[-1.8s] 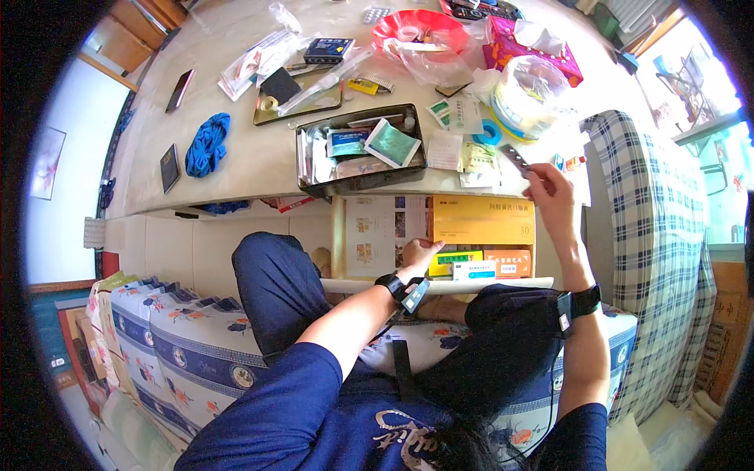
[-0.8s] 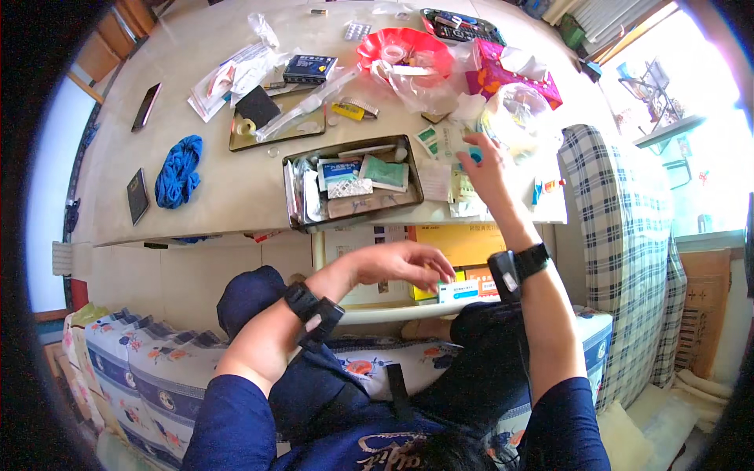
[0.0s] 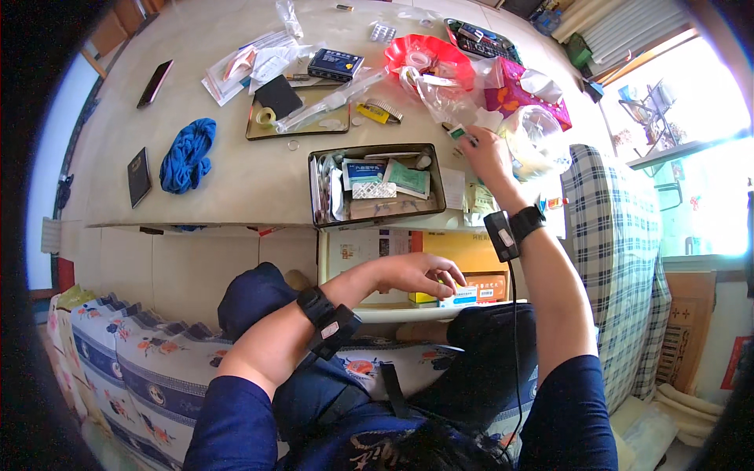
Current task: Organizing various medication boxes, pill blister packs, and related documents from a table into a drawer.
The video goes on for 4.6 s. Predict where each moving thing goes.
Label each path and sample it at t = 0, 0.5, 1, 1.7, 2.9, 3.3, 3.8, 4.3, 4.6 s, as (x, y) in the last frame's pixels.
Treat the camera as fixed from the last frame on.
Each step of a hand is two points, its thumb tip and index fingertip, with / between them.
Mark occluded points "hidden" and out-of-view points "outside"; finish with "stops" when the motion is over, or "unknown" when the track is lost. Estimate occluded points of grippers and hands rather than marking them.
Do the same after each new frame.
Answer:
green and white sachet: (458, 134) (424, 145) (388, 166) stops
small clear plastic pill bag: (478, 217) (478, 217) (478, 217) (478, 217) (458, 253) (453, 251) (325, 117) (333, 158) hidden
pale yellow-green sachet: (481, 198) (481, 198) (481, 198) (475, 189) (465, 282) (468, 304) (481, 256) (470, 258) (463, 253)
left hand: (451, 297)/(462, 285) (452, 296)/(461, 286) (450, 298)/(461, 286) (447, 296)/(457, 284) (451, 242)/(456, 247) (446, 242)/(445, 242) (312, 126)/(309, 118) (327, 173)/(344, 176) (349, 192)/(355, 178)
right hand: (461, 142)/(465, 133) (435, 153)/(437, 144) (495, 170)/(492, 164) (486, 197)/(486, 184) (477, 271)/(467, 256) (477, 288)/(474, 272) (481, 259)/(481, 253) (471, 262)/(470, 256) (465, 257)/(464, 251)

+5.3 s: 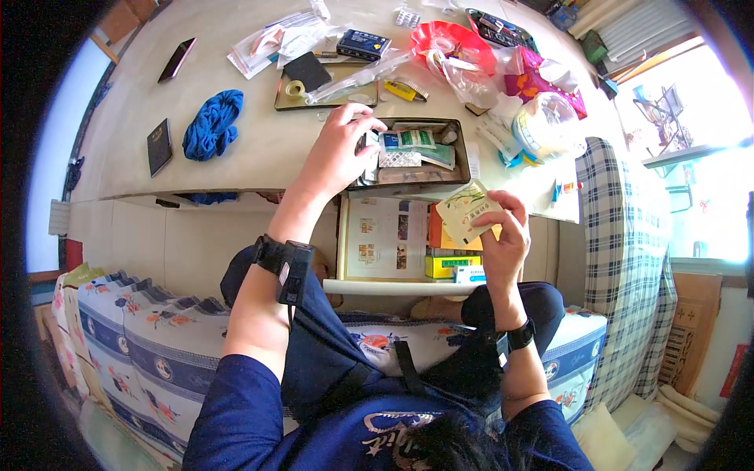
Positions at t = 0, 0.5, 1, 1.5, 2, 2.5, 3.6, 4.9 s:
green and white sachet: (416, 138) (416, 138) (416, 138) (416, 138) (416, 138) (416, 138) (416, 138) (406, 227)
dark rectangular metal tin: (408, 154) (408, 154) (408, 154) (408, 154) (408, 154) (408, 154) (407, 156) (397, 239)
pale yellow-green sachet: (468, 212) (469, 236) (483, 231) (477, 235) (500, 250) hidden (513, 268) (513, 268)
left hand: (373, 148)/(382, 129) (365, 135)/(374, 111) (364, 136)/(374, 114) (365, 134)/(374, 114) (363, 135)/(373, 116) (359, 134)/(370, 114) (351, 134)/(361, 116) (352, 121)/(353, 117)
right hand: (482, 227)/(478, 222) (488, 248)/(483, 238) (493, 247)/(489, 238) (475, 245)/(484, 222) (506, 248)/(504, 240) (498, 258)/(496, 251) (427, 243)/(421, 241) (402, 257)/(393, 255)

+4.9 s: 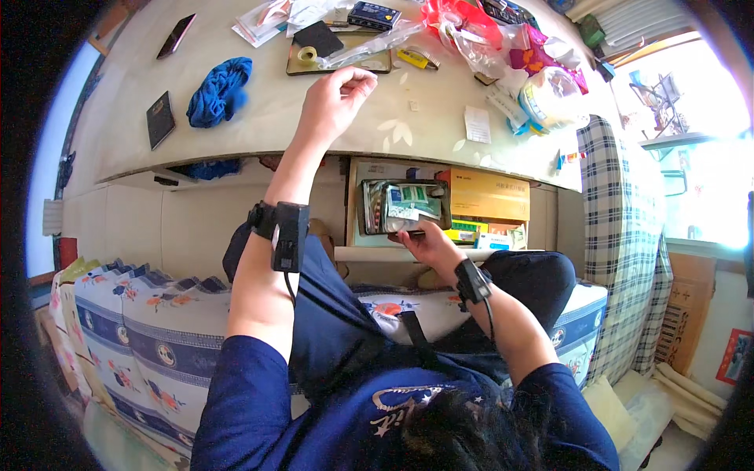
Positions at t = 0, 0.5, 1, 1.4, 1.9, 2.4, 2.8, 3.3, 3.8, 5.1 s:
green and white sachet: (413, 194) (399, 181) hidden hidden hidden hidden hidden hidden hidden hidden
dark rectangular metal tin: (405, 206) (397, 192) stops
pale printed paper slip: (507, 106) (507, 106) (507, 106) (507, 106) (503, 107) (450, 117) (443, 114) stops
left hand: (367, 84)/(366, 81) (381, 91)/(381, 84) (397, 93)/(397, 86) unknown
right hand: (409, 225)/(400, 223) (403, 207)/(394, 208) (392, 217)/(392, 220) (413, 198)/(416, 203) (513, 122)/(515, 109) (468, 136)/(466, 128) (494, 126)/(497, 109) (490, 117)/(491, 108) (487, 126)/(487, 119) (417, 112)/(419, 102)

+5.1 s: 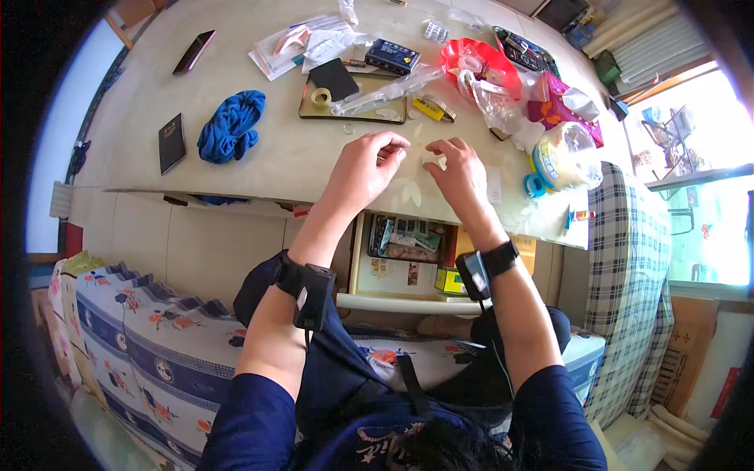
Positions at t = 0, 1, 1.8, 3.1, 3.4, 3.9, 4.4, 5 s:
small silver ointment tube: (442, 107) (442, 107) (442, 107) (432, 170) (431, 171) (438, 232) (412, 236) (416, 233)
left hand: (400, 153)/(403, 144) (404, 148)/(405, 140) (399, 153)/(402, 145) (429, 188)/(438, 163) (436, 183)/(438, 183) (421, 156)/(425, 157) (408, 162)/(412, 162) (411, 166)/(413, 166)
right hand: (429, 166)/(431, 156) (450, 245)/(449, 241) (455, 187)/(464, 174) (453, 159)/(443, 168) (442, 174)/(431, 159) (442, 230)/(433, 237) (400, 242)/(404, 239) (419, 233)/(417, 232)

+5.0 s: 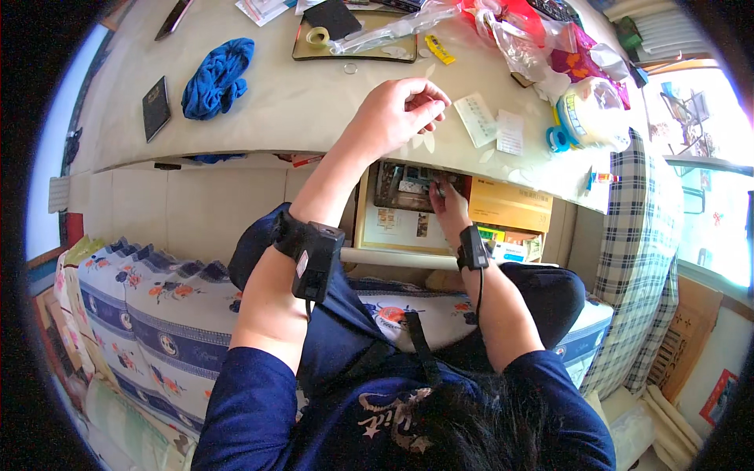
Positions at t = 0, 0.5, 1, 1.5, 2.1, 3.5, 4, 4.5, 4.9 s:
long item in clear plastic sleeve: (391, 31) (391, 31) (391, 31) (391, 31) (391, 31) (407, 218) (388, 209) (389, 212) (381, 220)
left hand: (442, 106)/(445, 106) (463, 103)/(467, 104) (458, 106)/(462, 105) (453, 112)/(456, 112) (457, 108)/(463, 107) (419, 58)/(429, 57) (419, 61)/(429, 62) (428, 66)/(438, 68) (430, 68)/(439, 70)
right hand: (444, 180)/(442, 180) (458, 200)/(461, 198) (451, 195)/(451, 191) (458, 201)/(456, 197) (499, 148)/(486, 146) (410, 227)/(417, 222) (383, 207)/(392, 210) (380, 210)/(388, 208) (380, 212)/(389, 208)

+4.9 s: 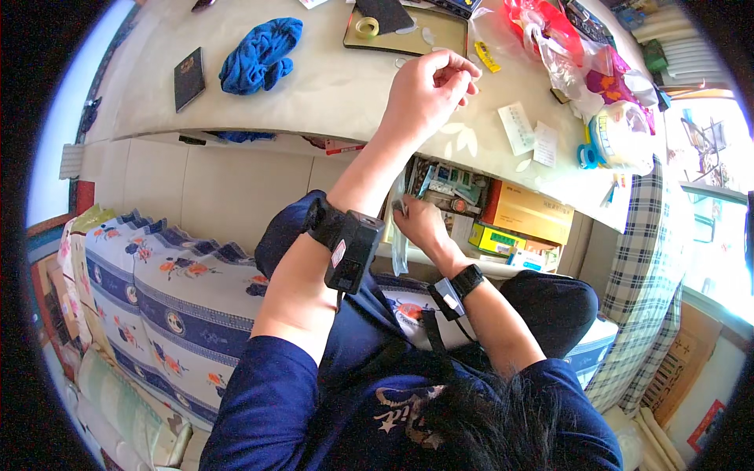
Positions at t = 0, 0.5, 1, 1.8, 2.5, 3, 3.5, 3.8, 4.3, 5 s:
long item in clear plastic sleeve: (399, 219) (408, 183) (395, 212) hidden hidden hidden hidden hidden hidden hidden
dark blue medicine box: (454, 6) (454, 6) (454, 6) (454, 6) (454, 6) (454, 6) (454, 6) (454, 6) outside (542, 166)
left hand: (470, 77)/(477, 79) (474, 79)/(482, 81) (474, 78)/(480, 81) (474, 100)/(480, 100) (481, 101)/(487, 103) (481, 104)/(487, 106) (485, 103)/(490, 105) (448, 67)/(456, 65) (455, 72)/(460, 68) (549, 171)/(561, 142)
right hand: (398, 211)/(406, 208) (400, 194)/(412, 193) (396, 232)/(405, 230) (386, 241)/(396, 242) (388, 239)/(395, 241) (389, 230)/(391, 223) (399, 247)/(398, 234) (468, 162)/(455, 168) (459, 15)/outside (524, 179)/(565, 144)

